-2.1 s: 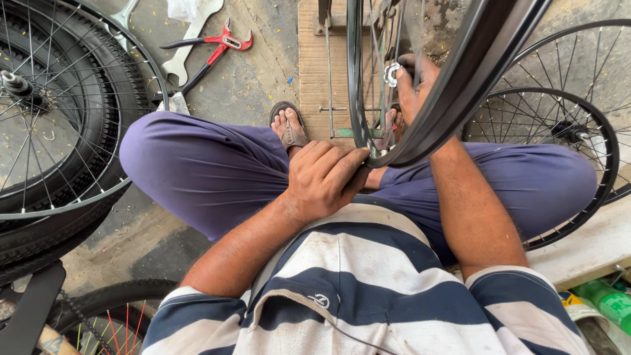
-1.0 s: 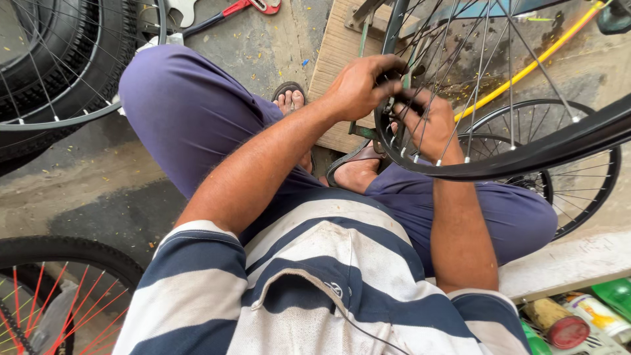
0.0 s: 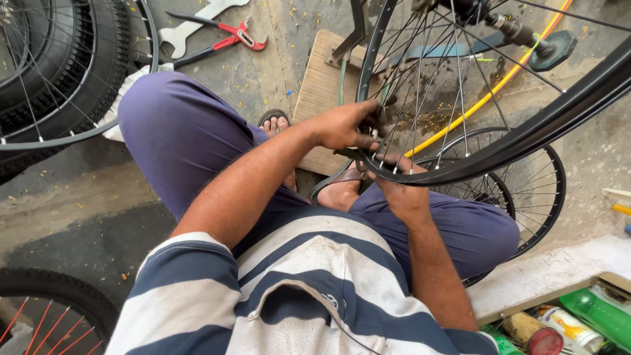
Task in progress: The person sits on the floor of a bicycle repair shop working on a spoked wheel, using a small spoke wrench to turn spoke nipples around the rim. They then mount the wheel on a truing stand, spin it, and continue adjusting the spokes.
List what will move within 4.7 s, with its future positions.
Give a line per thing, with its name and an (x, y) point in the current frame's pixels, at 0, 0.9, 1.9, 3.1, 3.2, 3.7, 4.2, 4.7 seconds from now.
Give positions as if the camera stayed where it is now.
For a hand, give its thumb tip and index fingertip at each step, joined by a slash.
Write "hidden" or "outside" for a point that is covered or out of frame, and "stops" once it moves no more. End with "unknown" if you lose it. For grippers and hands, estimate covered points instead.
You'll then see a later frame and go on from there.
black-rimmed spoked bicycle wheel: (493, 79) (477, 101) (471, 103) (481, 97) (481, 97) (473, 101) stops
small round silver spoke wrench: (373, 133) (376, 136) (375, 134) (395, 164) (384, 152) (396, 122) (374, 145) (384, 144)
left hand: (378, 148)/(385, 123) (386, 119)/(383, 77) (390, 121)/(386, 83) (414, 132)/(401, 104) (406, 129)/(395, 97) (389, 114)/(385, 81) (389, 105)/(387, 68) (392, 108)/(387, 78)
right hand: (373, 173)/(378, 160) (381, 137)/(384, 124) (377, 130)/(377, 128) (387, 150)/(391, 137) (380, 158)/(383, 137) (396, 129)/(396, 115) (379, 147)/(380, 134) (369, 149)/(386, 132)

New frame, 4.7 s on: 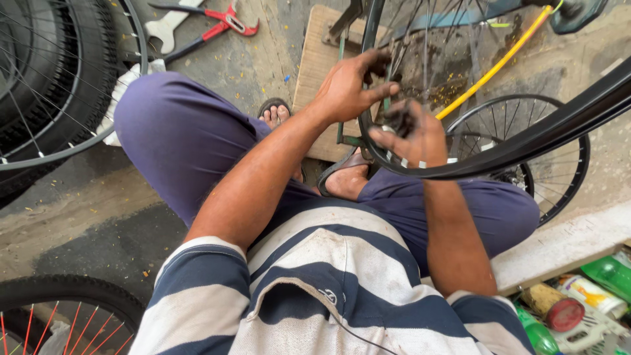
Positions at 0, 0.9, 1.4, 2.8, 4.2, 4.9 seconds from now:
black-rimmed spoked bicycle wheel: (488, 74) (437, 92) (461, 95) (455, 97) (477, 80) (481, 77)
small round silver spoke wrench: (390, 128) (362, 115) (393, 94) (385, 116) stops
left hand: (397, 89)/(389, 55) (381, 72)/(379, 44) (391, 178)/(402, 159) (373, 172)/(382, 152) (404, 97)/(388, 52) (389, 96)/(391, 83)
right hand: (374, 135)/(391, 114) (370, 126)/(363, 106) (394, 100)/(402, 86) (385, 117)/(386, 115) (375, 117)/(378, 110) (383, 117)/(384, 103)

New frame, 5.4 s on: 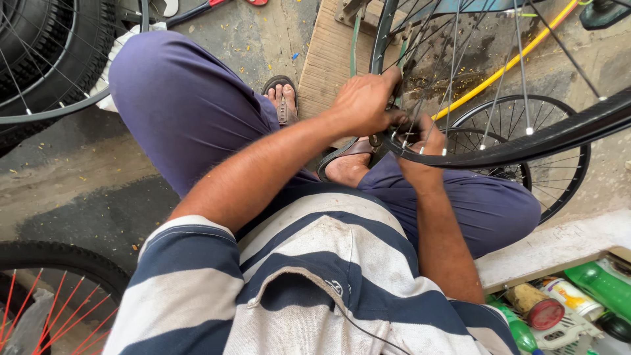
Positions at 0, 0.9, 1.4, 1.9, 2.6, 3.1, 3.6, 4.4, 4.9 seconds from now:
black-rimmed spoked bicycle wheel: (498, 69) (499, 73) (502, 72) (504, 70) (489, 97) (495, 82) (488, 97) (455, 91) (531, 88)
small round silver spoke wrench: (393, 112) (397, 105) (392, 106) (408, 134) (396, 126) (387, 115) (379, 105) (366, 96) (399, 86)
left hand: (403, 118)/(392, 88) (412, 84)/(402, 47) (414, 83)/(404, 47) (436, 96)/(422, 71) (429, 89)/(419, 61) (403, 80)/(400, 66) (393, 81)/(391, 72) (381, 95)/(382, 70) (416, 169)/(427, 146)
right hand: (398, 132)/(404, 125) (399, 108)/(399, 91) (388, 109)/(387, 96) (437, 127)/(426, 96) (392, 125)/(401, 86) (387, 91)/(389, 79) (377, 105)/(382, 93) (378, 102)/(377, 86) (407, 90)/(411, 79)

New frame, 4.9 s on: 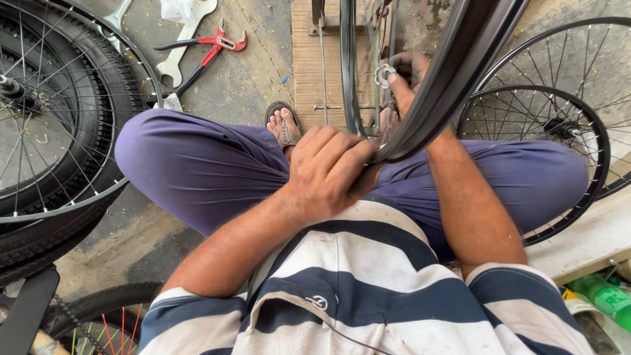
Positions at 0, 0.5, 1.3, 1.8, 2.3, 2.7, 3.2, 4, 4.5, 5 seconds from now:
black-rimmed spoked bicycle wheel: (424, 64) (424, 63) (431, 50) (431, 50) (431, 50) (431, 50) (431, 54) (425, 65) stops
left hand: (380, 165)/(374, 143) (353, 155)/(354, 133) (312, 86)/(302, 93) (327, 100)/(323, 107) (329, 101)/(326, 107) (330, 101)/(324, 90) (384, 158)/(374, 127) (319, 104)/(315, 104) (355, 156)/(354, 136) (354, 159)/(355, 136)

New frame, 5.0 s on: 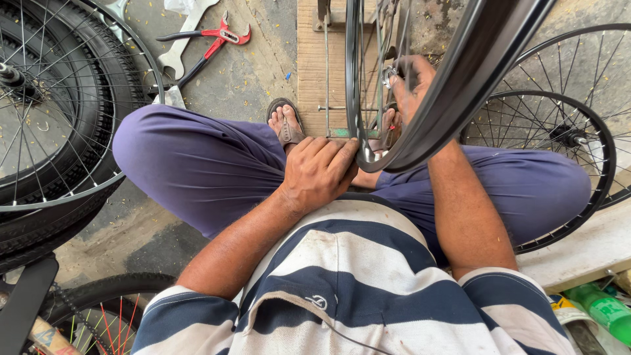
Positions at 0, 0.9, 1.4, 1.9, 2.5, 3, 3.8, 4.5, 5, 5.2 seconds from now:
black-rimmed spoked bicycle wheel: (434, 69) (435, 62) (442, 67) (489, 23) (508, 22) (510, 20) (508, 33) (507, 37) (502, 34) (507, 35)
small round silver spoke wrench: (389, 76) (388, 79) (391, 77) (378, 90) (382, 95) (385, 94) (389, 93) (383, 93) (383, 102) (385, 109)
left hand: (355, 161)/(356, 139) (355, 158)/(358, 132) (353, 157)/(356, 135) (373, 74)/(373, 62) (384, 105)/(380, 82) (384, 91)/(373, 67) (382, 77)/(385, 57) (384, 85)/(391, 64) (383, 117)/(380, 90) (388, 103)/(382, 71)
right hand: (396, 79)/(396, 69) (390, 77)/(391, 66) (394, 75)/(398, 63) (381, 95)/(381, 79) (391, 101)/(398, 78) (390, 97)/(390, 77) (389, 96)/(385, 78) (378, 104)/(388, 90) (400, 119)/(408, 96) (400, 130)/(408, 117)

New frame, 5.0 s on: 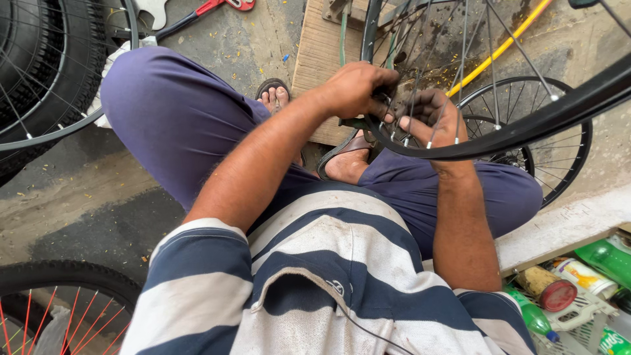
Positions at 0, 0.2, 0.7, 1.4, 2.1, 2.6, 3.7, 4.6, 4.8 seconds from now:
black-rimmed spoked bicycle wheel: (488, 64) (491, 66) (518, 32) (505, 39) (459, 70) (423, 83) (441, 80) stops
small round silver spoke wrench: (387, 102) (393, 109) (410, 131) (405, 131) (369, 93) (364, 94) (363, 97) (364, 100) hidden
left hand: (385, 116)/(385, 90) (390, 104)/(390, 72) (397, 131)/(421, 123) (398, 134)/(422, 117) (380, 68)/(382, 54) (391, 73)/(387, 40) stops
right hand: (403, 120)/(412, 101) (396, 131)/(405, 120) (426, 160)/(437, 143) (413, 159)/(423, 144) (375, 91)/(382, 72) (372, 92)/(370, 77) (364, 107)/(371, 93) (365, 89)/(364, 83) (352, 99)/(369, 78)

